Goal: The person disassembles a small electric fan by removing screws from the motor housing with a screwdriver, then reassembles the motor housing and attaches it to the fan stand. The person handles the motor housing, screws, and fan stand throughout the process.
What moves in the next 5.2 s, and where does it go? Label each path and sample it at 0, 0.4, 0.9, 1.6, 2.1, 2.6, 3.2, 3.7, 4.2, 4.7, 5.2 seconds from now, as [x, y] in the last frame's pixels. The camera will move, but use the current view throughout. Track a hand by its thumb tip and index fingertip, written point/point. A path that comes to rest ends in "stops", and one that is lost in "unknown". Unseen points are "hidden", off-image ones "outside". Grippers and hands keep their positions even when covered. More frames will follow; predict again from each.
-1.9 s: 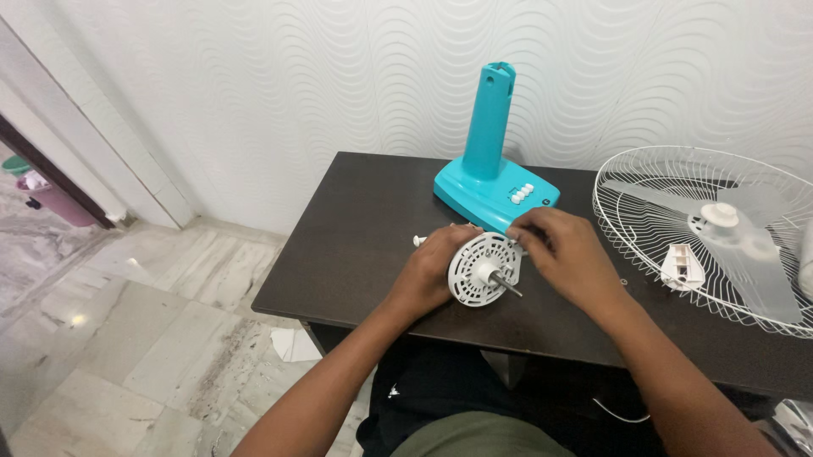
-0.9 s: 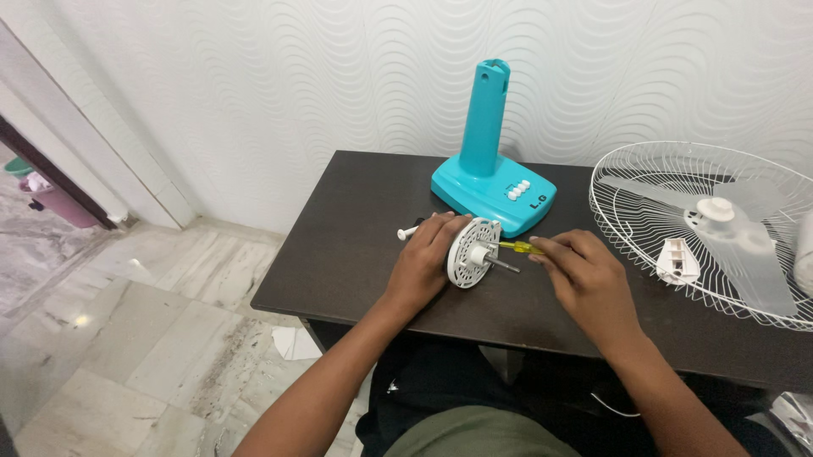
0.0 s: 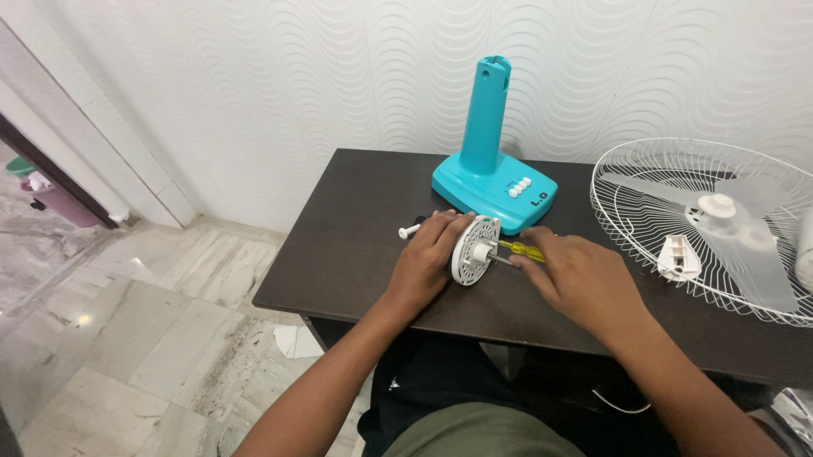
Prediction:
left hand: [462, 249]/[472, 214] [462, 251]/[473, 213] [461, 252]/[473, 215] [459, 251]/[474, 215] [463, 250]/[474, 216] [465, 253]/[475, 217] [471, 260]/[478, 219] [471, 262]/[480, 224] [474, 261]/[480, 223] [471, 258]/[481, 222] [468, 256]/[480, 220]
right hand: [521, 262]/[535, 242] [522, 251]/[541, 252] [518, 258]/[533, 243] [520, 260]/[536, 251] [520, 256]/[538, 254] [519, 256]/[536, 257] [519, 266]/[524, 243] [515, 265]/[528, 249] [518, 256]/[527, 256] [516, 255]/[521, 241] [520, 259]/[523, 249]

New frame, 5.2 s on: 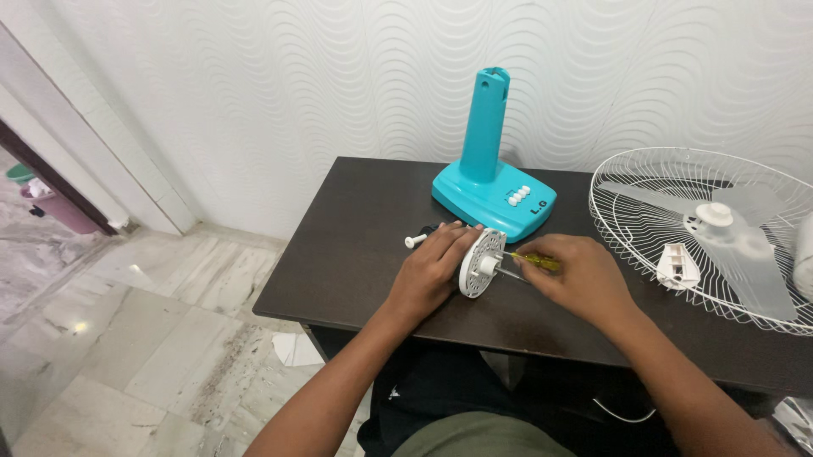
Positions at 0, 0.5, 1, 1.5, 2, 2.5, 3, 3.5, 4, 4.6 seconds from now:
yellow-handled screwdriver: [532, 259] [531, 259] [523, 262] [527, 260] [514, 254] [518, 254] [520, 257] [524, 260] [526, 259] [512, 250]

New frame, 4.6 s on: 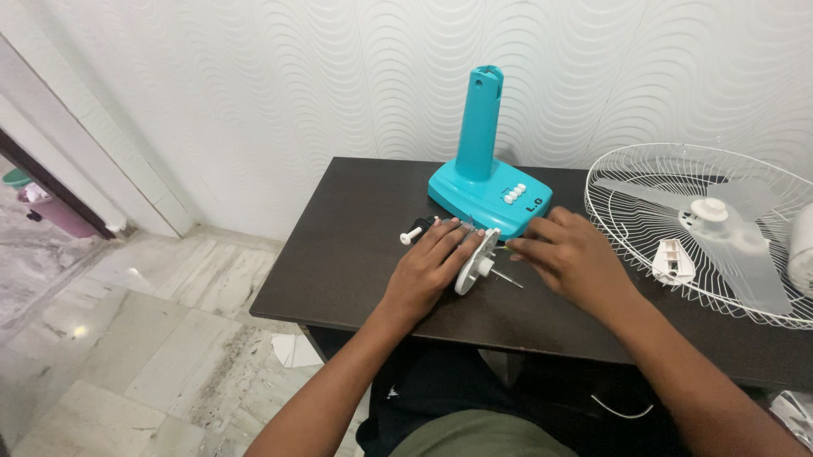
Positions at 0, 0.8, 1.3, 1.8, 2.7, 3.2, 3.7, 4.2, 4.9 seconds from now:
fan motor with white vented housing: [469, 259] [464, 255] [470, 260] [473, 262] [450, 233] [453, 238] [464, 249] stops
yellow-handled screwdriver: [509, 248] [495, 203] [495, 217] [497, 222] [558, 242] [558, 238] [536, 229] [482, 252] [476, 256]
left hand: [464, 258]/[481, 231] [456, 253]/[472, 221] [459, 259]/[474, 227] [465, 262]/[476, 228] [455, 257]/[434, 207] [463, 267]/[439, 212] [465, 269]/[457, 220] [465, 270]/[462, 218] [466, 271]/[471, 222]
right hand: [523, 261]/[511, 245] [507, 220]/[480, 217] [518, 229]/[487, 224] [505, 227]/[490, 224] [560, 249]/[555, 235] [545, 251]/[554, 244] [505, 242]/[502, 229] [488, 255]/[471, 248] [482, 263]/[471, 253]

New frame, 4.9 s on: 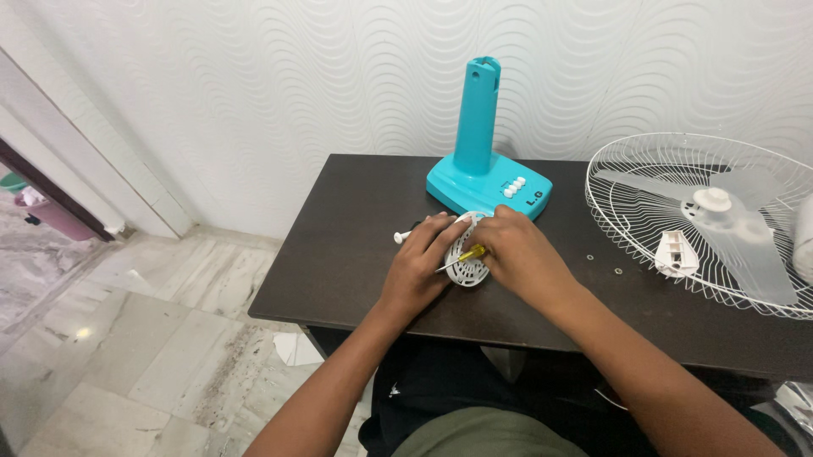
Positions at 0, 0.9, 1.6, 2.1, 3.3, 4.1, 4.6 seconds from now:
yellow-handled screwdriver: [474, 253] [481, 264] [475, 267] [480, 273] [503, 258] stops
right hand: [479, 260]/[468, 250] [478, 269]/[472, 260] [482, 263]/[475, 257] [471, 263]/[471, 247] [521, 274]/[512, 250] stops

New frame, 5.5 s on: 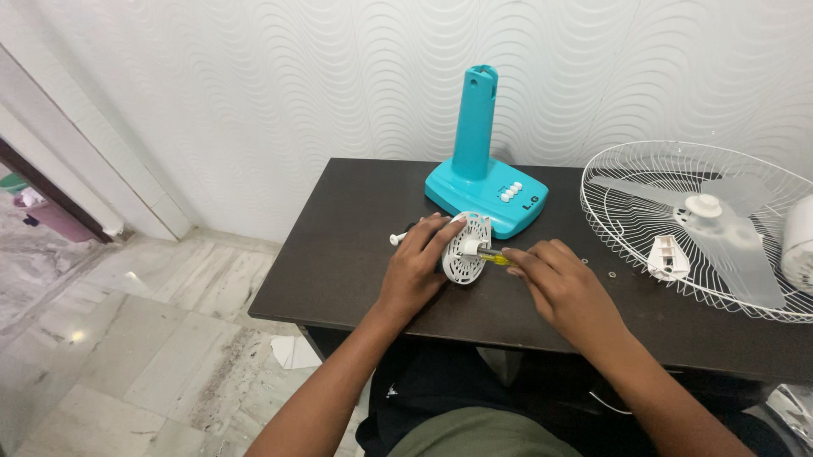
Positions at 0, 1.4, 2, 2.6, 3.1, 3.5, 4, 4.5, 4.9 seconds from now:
right hand: [516, 278]/[505, 249] [504, 278]/[511, 259] [497, 272]/[520, 265] [501, 273]/[508, 249] [507, 269]/[511, 251] [500, 277]/[507, 243] [497, 276]/[505, 257] [505, 271]/[501, 253] [497, 276]/[496, 247]

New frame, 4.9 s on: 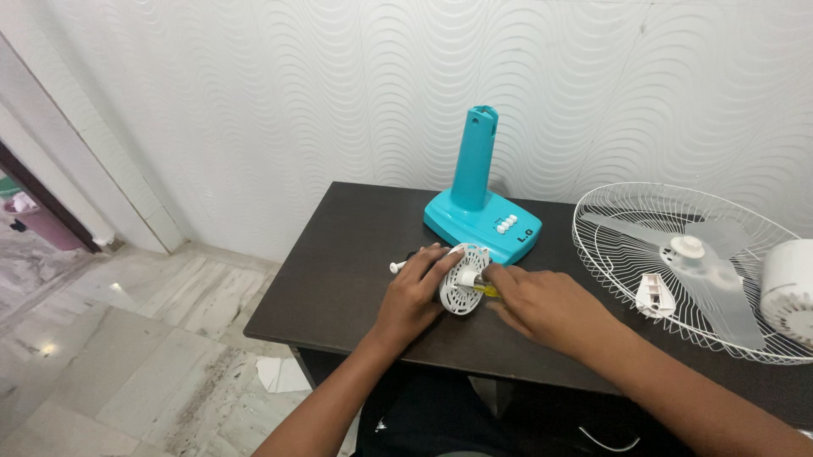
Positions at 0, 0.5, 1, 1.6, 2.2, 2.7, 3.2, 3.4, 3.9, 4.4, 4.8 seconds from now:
yellow-handled screwdriver: [489, 291] [480, 293] [475, 296] [499, 325] [513, 314] [513, 272] [501, 267] [499, 262] [496, 258] [515, 265] [506, 277]
left hand: [455, 296]/[461, 250] [458, 302]/[460, 251] [460, 303]/[459, 256] [448, 288]/[464, 265] [453, 288]/[467, 256] [455, 295]/[473, 258] [456, 293]/[475, 257] [456, 293]/[478, 260] [460, 296]/[479, 262] [459, 293]/[471, 255] [459, 292]/[467, 262]
right hand: [494, 307]/[495, 279] [488, 306]/[496, 290] [499, 316]/[483, 291] [478, 318]/[478, 316] [504, 309]/[499, 308] [522, 285]/[516, 269] [514, 273]/[502, 261] [512, 267]/[497, 258] [508, 259]/[489, 257] [491, 284]/[498, 273] [483, 283]/[488, 274]

